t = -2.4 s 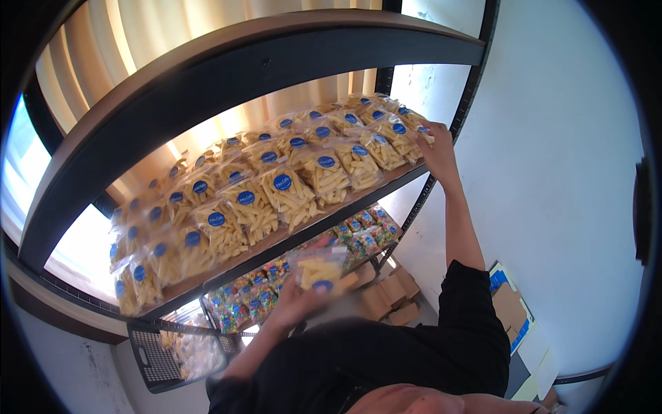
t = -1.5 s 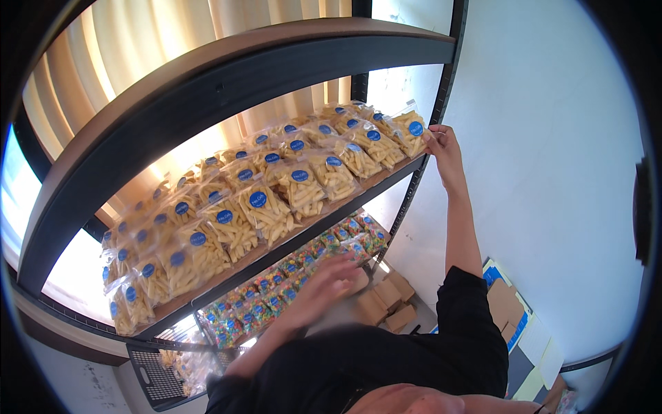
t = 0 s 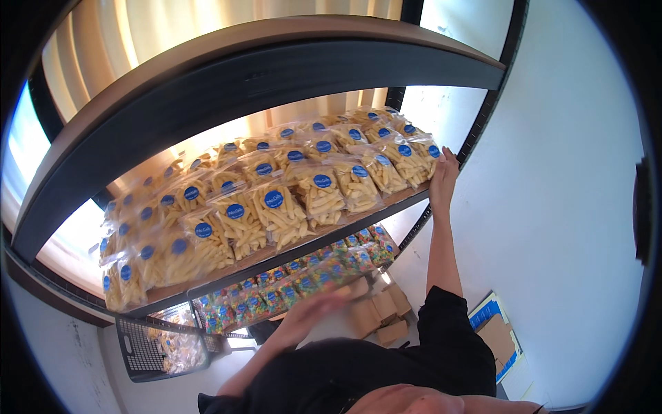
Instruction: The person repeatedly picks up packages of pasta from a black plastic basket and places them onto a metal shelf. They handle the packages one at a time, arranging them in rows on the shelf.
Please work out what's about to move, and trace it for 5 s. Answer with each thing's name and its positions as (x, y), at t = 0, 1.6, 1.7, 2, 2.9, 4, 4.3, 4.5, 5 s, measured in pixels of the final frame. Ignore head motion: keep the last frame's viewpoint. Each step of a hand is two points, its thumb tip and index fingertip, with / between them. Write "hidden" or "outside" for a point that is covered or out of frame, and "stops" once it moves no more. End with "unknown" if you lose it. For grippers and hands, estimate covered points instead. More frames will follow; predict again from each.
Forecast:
clear pasta bag with blue label: hidden hidden hidden hidden hidden (181, 345) (183, 345) (180, 346) (168, 359)
left hand: (328, 308)/(339, 297) (312, 330)/(318, 321) (309, 333)/(316, 323) (235, 390)/(239, 374) unknown
right hand: (442, 157)/(444, 149) (461, 202)/(456, 187) (459, 207)/(454, 191) (383, 273)/(376, 249) (160, 386)/(154, 378) (184, 344)/(185, 339) (187, 346)/(188, 336) (182, 349)/(186, 343) (170, 347)/(175, 348)

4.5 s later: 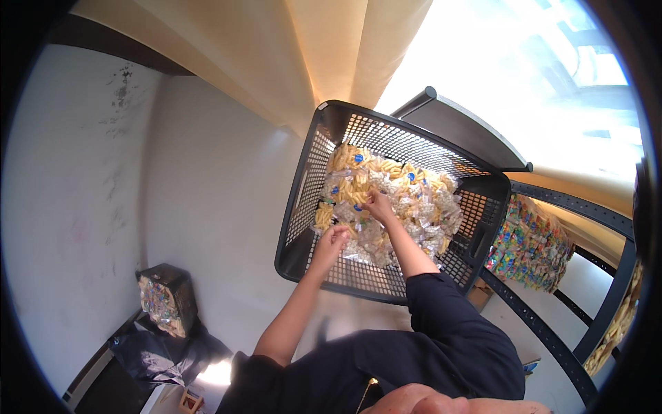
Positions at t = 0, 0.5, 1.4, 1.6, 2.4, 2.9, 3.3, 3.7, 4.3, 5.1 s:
clear pasta bag with blue label: (358, 199) (346, 227) (352, 233) (357, 241) (331, 250) (355, 304) (401, 374) outside (452, 407) (514, 372)
clear pasta bag with blue label: (351, 158) (351, 158) (366, 218) (364, 233) (334, 246) (365, 313) (407, 385) outside outside (524, 384)
clear pasta bag with blue label: hidden hidden hidden hidden (377, 213) (368, 297) (407, 361) (412, 399) (453, 391) (571, 380)
left hand: (345, 234)/(347, 229) (352, 227)/(342, 210) (354, 246)/(352, 226) (359, 255)/(357, 237) (331, 265)/(334, 237) (341, 325)/(367, 281) (385, 383)/(409, 361) outside/(408, 413) (442, 408)/(456, 397) (498, 384)/(513, 363)
right hand: (358, 205)/(368, 198) (357, 206)/(358, 207) (377, 207)/(377, 203) (360, 209)/(360, 208) (373, 224)/(383, 205) (372, 306)/(386, 296) (407, 366)/(417, 351) (402, 401)/(415, 394) (446, 396)/(453, 389) (566, 380)/(578, 368)

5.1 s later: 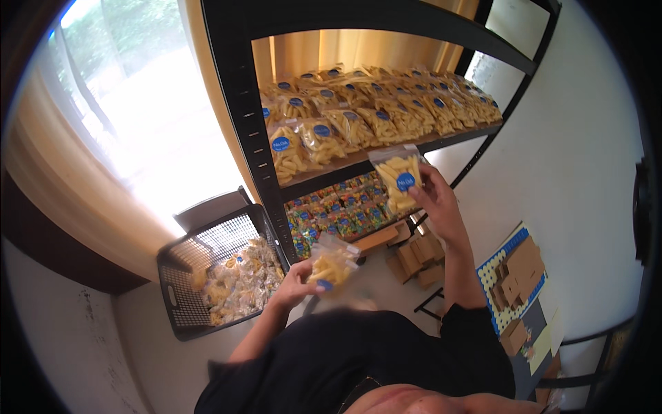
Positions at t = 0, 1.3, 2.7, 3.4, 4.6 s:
clear pasta bag with blue label: (329, 269) (285, 254) (300, 243) (355, 149) (359, 85)
clear pasta bag with blue label: (334, 261) (274, 237) (290, 80) (314, 68) hidden
clear pasta bag with blue label: (399, 180) hidden (260, 87) (260, 87) hidden
left hand: (321, 291)/(330, 267) (289, 275)/(281, 245) (311, 261)/(294, 236) (369, 179)/(343, 146) (305, 261)/(298, 250)
right hand: (408, 189)/(410, 167) (313, 150)/(316, 142) (287, 69)/(297, 63) (377, 153)/(355, 132) (367, 94)/(357, 79)

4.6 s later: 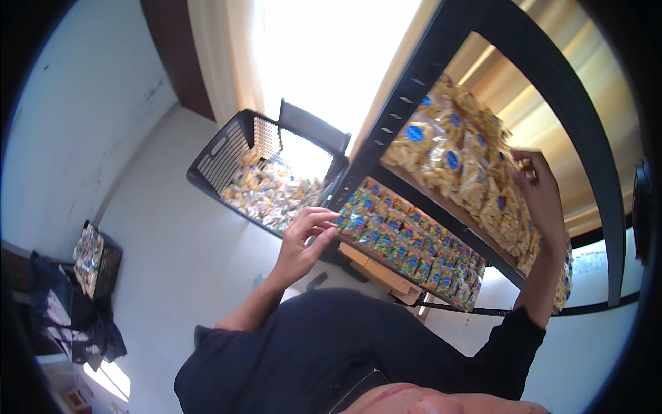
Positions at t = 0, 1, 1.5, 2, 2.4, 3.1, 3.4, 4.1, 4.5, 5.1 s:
clear pasta bag with blue label: hidden hidden hidden hidden hidden (221, 177) (214, 178) (228, 179) (229, 184) (235, 190)
clear pasta bag with blue label: hidden hidden hidden hidden hidden (251, 183) (248, 187) (233, 176) (232, 184) (239, 191)
left hand: (333, 231)/(339, 218) (223, 207)/(227, 199) (230, 197)/(232, 193) (234, 207)/(235, 203) (238, 196)/(241, 200) (222, 178)/(225, 179) (214, 180)/(221, 180) (232, 167)/(236, 173) (234, 177)/(237, 182) (239, 184)/(241, 192)
right hand: (509, 175)/(514, 157) (278, 217)/(284, 210) (274, 204)/(278, 202) (260, 203)/(261, 199) (264, 189)/(267, 183) (251, 194)/(255, 190) (249, 192)/(257, 189) (231, 179)/(238, 179) (254, 182)/(257, 184) (281, 189)/(283, 186)

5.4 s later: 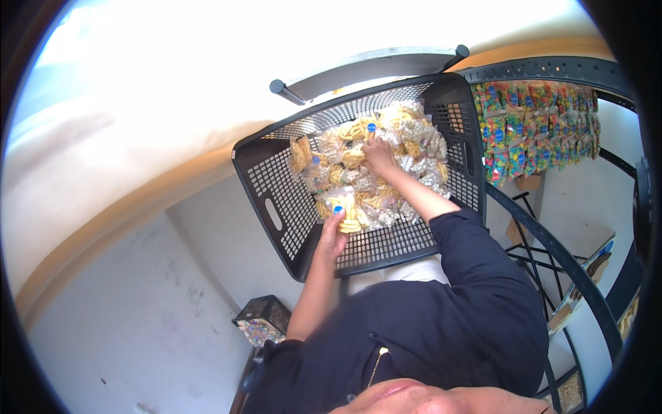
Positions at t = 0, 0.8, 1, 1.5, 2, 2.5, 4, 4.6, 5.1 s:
clear pasta bag with blue label: (342, 211) (327, 220) (323, 223) (312, 213) (311, 219) (342, 222) (403, 341) (502, 273) (533, 283)
clear pasta bag with blue label: (350, 213) (333, 220) (328, 222) (318, 212) (318, 216) (347, 219) (408, 339) (510, 270) (540, 281)
clear pasta bag with blue label: (356, 155) (338, 201) (332, 217) (324, 207) (325, 211) (353, 214) (407, 323) (511, 252) (540, 262)
clear pasta bag with blue label: hidden hidden hidden (334, 188) (330, 206) (358, 209) (415, 327) (523, 261) (552, 270)
clear pasta bag with blue label: (360, 129) (360, 129) (360, 129) (360, 129) (360, 129) (361, 134) (496, 310) hidden hidden
right hand: (363, 161)/(366, 154) (354, 158)/(350, 148) (355, 161)/(351, 156) (334, 198)/(337, 190) (356, 155)/(349, 144) (356, 153)/(354, 142) (498, 306)/(504, 292) unknown

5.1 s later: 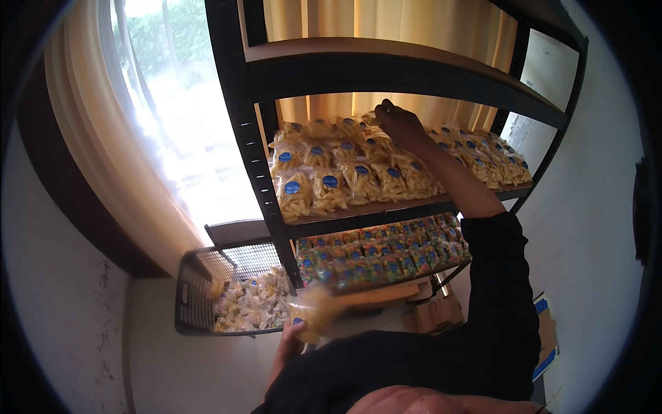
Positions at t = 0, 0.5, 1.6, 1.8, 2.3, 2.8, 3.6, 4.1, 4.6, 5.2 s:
clear pasta bag with blue label: (309, 317) (308, 298) (321, 304) (320, 299) (336, 270) (321, 269) (321, 284) (334, 269) (357, 244) (333, 262)
clear pasta bag with blue label: (314, 313) (316, 296) (327, 302) (326, 297) (345, 271) (333, 270) (330, 283) (344, 265) (372, 232) (451, 114)
clear pasta bag with blue label: (320, 306) (332, 276) (334, 276) (333, 272) (357, 239) (351, 244) (424, 116) (401, 126) stops
clear pasta bag with blue label: (324, 302) (344, 269) (402, 121) (399, 127) (399, 127) (399, 127) (399, 127) hidden hidden hidden
left hand: (301, 325)/(309, 309) (295, 303)/(315, 282) (309, 315)/(318, 283) (310, 311)/(316, 277) (323, 278)/(341, 250) (305, 274)/(342, 258) (312, 288)/(333, 247) (327, 272)/(340, 237) (342, 241)/(363, 220) (329, 265)/(340, 252)
right hand: (385, 125)/(382, 117) (386, 177)/(378, 163) (399, 118)/(413, 112) (401, 121)/(411, 114) (382, 256)/(378, 236) (364, 270)/(358, 251) (417, 118)/(435, 113) (400, 151)/(406, 145) (394, 241)/(387, 228) (450, 119)/(455, 111)

